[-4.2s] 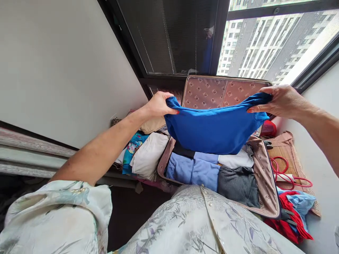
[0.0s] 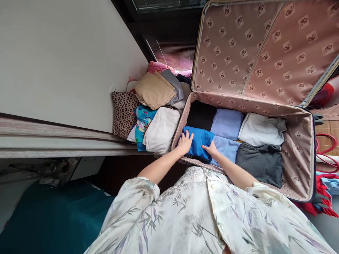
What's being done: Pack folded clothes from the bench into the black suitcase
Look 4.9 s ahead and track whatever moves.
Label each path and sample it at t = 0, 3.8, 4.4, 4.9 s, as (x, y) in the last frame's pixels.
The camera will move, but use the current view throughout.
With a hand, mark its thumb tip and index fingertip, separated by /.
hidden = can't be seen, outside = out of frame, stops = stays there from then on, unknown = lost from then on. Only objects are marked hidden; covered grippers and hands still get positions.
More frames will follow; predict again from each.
tan folded garment: (155, 90) (138, 78) (196, 152) (210, 120)
left hand: (189, 142)/(192, 132) (133, 76)/(135, 75) (176, 153)/(184, 154) (204, 107)/(202, 105)
right hand: (201, 142)/(205, 134) (199, 149)/(196, 139) (220, 154)/(220, 141) (229, 122)/(235, 118)

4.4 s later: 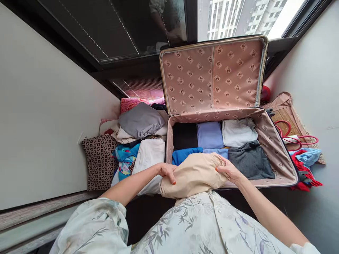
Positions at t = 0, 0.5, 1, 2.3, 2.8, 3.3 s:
tan folded garment: (193, 175) (196, 137) (196, 134) (213, 127) (201, 145) (200, 151)
left hand: (174, 186)/(183, 183) (186, 128)/(184, 126) (189, 149)/(193, 138) (173, 125)/(171, 131) (184, 129)/(186, 130) (189, 152)/(190, 150)
right hand: (216, 170)/(211, 156) (212, 135)/(216, 129) (200, 141)/(198, 133) (246, 113)/(240, 118) (217, 128)/(216, 130) (215, 151)/(212, 145)

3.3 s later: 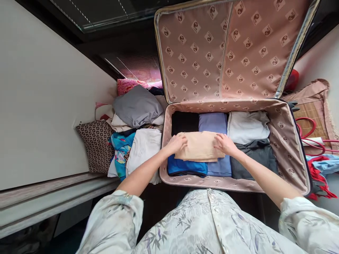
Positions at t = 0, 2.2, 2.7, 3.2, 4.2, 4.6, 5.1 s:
tan folded garment: (199, 146) (198, 125) stops
gray shorts: (138, 107) (116, 106) (129, 162) (218, 181) (246, 132) stops
left hand: (186, 146)/(188, 144) (114, 106)/(116, 101) (107, 99)/(116, 101) (199, 135)/(200, 133) (233, 147)/(231, 136) (225, 147)/(225, 137) (127, 119)/(121, 115)
right hand: (215, 147)/(213, 140) (199, 138)/(202, 132) (164, 151)/(169, 115) (233, 177)/(221, 161) (242, 134)/(246, 124) (243, 132)/(246, 125) (221, 158)/(224, 150)

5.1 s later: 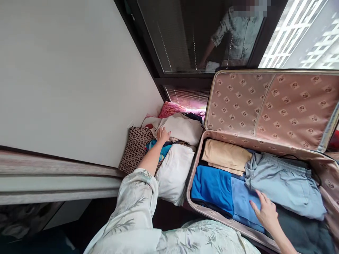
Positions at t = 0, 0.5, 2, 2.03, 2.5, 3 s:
off-white folded garment: (181, 128) (177, 128) (215, 163) (222, 168) (302, 226) (283, 215)
left hand: (170, 133)/(166, 129) (171, 128)/(168, 126) (191, 145)/(195, 143) (196, 148)/(199, 146) (261, 207)/(257, 202) (255, 217)/(250, 198)
right hand: (253, 199)/(255, 191) (241, 210)/(244, 204) (253, 173)/(246, 170) (253, 173)/(246, 170) unknown

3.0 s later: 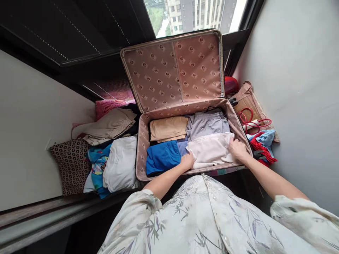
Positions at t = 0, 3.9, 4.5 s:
right hand: (229, 147)/(231, 139) (204, 157)/(195, 151) (201, 162)/(192, 151)

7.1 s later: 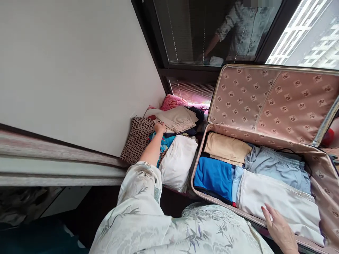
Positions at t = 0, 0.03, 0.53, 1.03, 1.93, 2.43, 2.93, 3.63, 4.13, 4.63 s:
beige elastic-waist pants: (176, 119) (176, 119) (176, 119) (176, 120) (209, 136) (219, 185) (238, 199) (232, 177) (224, 160) (221, 154)
left hand: (163, 123)/(162, 123) (163, 123)/(162, 123) (167, 119)/(162, 118) (168, 118)/(162, 115) (195, 133)/(193, 134) (210, 177)/(216, 184) (211, 177)/(209, 182) (218, 160)/(213, 154) (212, 143)/(213, 140) (224, 157)/(222, 146)
right hand: (263, 212)/(261, 206) (264, 212)/(262, 206) (265, 212)/(263, 213) (266, 214)/(265, 216) (219, 169)/(231, 140) (244, 199)/(249, 198) (273, 205)/(266, 205) (266, 174)/(265, 177) (248, 151)/(245, 152) (235, 167)/(235, 155)

